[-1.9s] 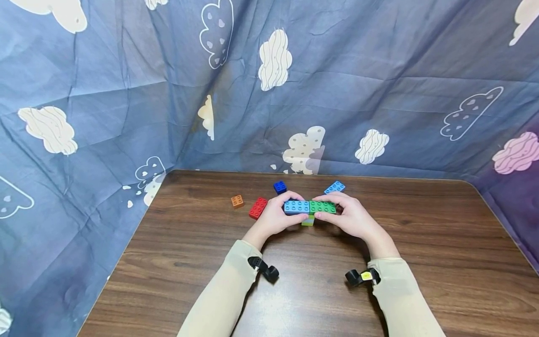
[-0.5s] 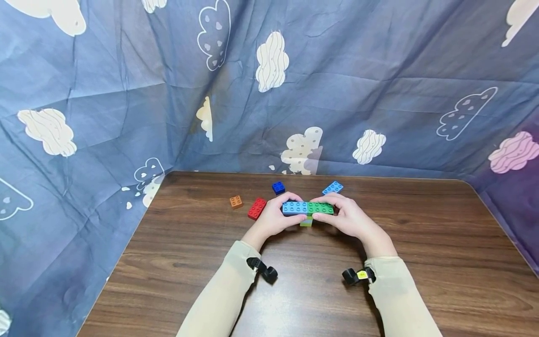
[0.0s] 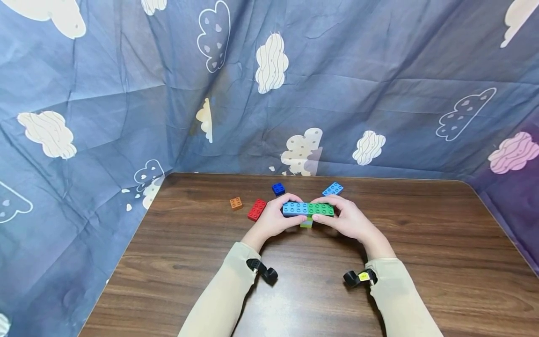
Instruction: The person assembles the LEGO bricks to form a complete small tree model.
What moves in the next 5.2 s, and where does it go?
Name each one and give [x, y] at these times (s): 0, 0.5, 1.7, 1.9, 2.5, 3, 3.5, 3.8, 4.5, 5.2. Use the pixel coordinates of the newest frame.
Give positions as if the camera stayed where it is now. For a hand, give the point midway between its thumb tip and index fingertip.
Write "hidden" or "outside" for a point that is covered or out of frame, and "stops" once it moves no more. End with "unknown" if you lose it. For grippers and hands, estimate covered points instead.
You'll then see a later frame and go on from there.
left hand: [313, 210] [312, 209] [311, 208] [312, 208] [300, 199] [274, 189] [269, 199] [271, 205] stops

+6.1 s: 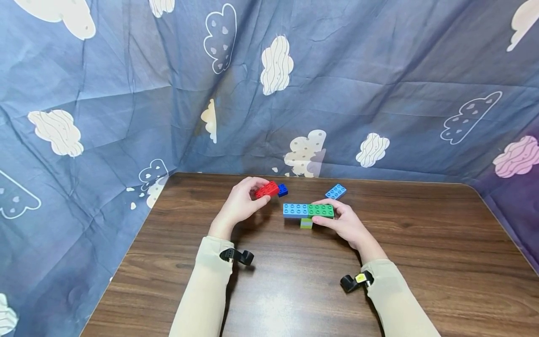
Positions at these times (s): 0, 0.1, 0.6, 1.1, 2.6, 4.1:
red 2x4 LEGO brick: [267, 191] [269, 190] [279, 189] [287, 192] [301, 203] [302, 205]
left hand: [277, 191] [279, 190] [289, 190] [297, 192] [312, 204] [313, 204]

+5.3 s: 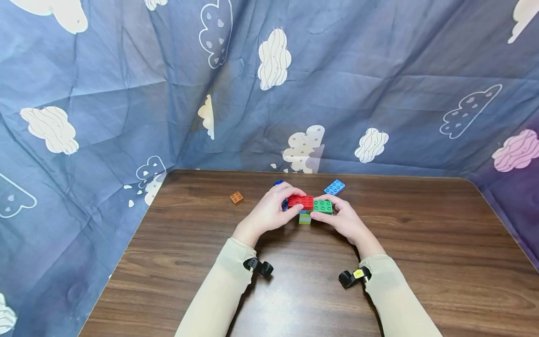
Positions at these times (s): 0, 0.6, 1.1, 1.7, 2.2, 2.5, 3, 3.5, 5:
left hand: [313, 202] [313, 202] [312, 202] [312, 201] [312, 202] [312, 202] [312, 203] [302, 198] [245, 195]

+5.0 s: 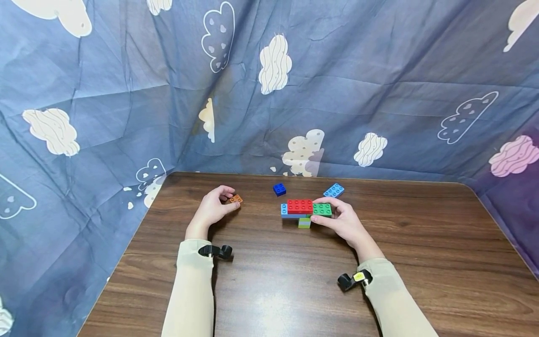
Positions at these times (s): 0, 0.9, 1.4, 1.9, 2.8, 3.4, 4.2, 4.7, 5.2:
LEGO tree model with light blue brick on lime trunk: [300, 216] [299, 216] [300, 216] [300, 217] [302, 217] [305, 225] [305, 226] [306, 226] [301, 216]
orange 2x2 LEGO brick: [236, 199] [235, 198] [245, 187] [268, 182] [306, 193] [317, 202] [317, 205] stops
left hand: [245, 198] [245, 200] [256, 188] [279, 183] [316, 195] [328, 203] [327, 206] stops

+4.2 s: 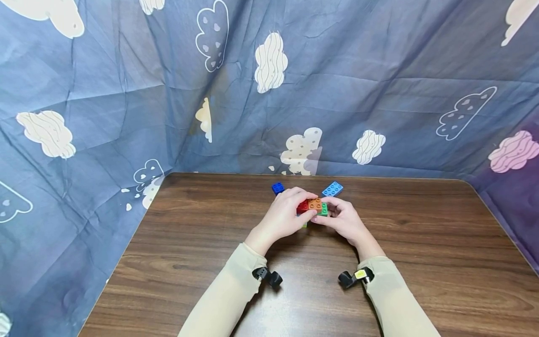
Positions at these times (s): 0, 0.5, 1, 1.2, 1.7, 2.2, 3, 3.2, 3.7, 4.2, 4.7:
left hand: [326, 205] [326, 205] [325, 207] [326, 207] [325, 207] [313, 204] [311, 205] [309, 205] [305, 206] stops
right hand: [323, 211] [323, 211] [323, 211] [323, 212] [323, 212] [323, 211] [322, 210] [322, 210] [327, 209] [349, 194] [348, 186]

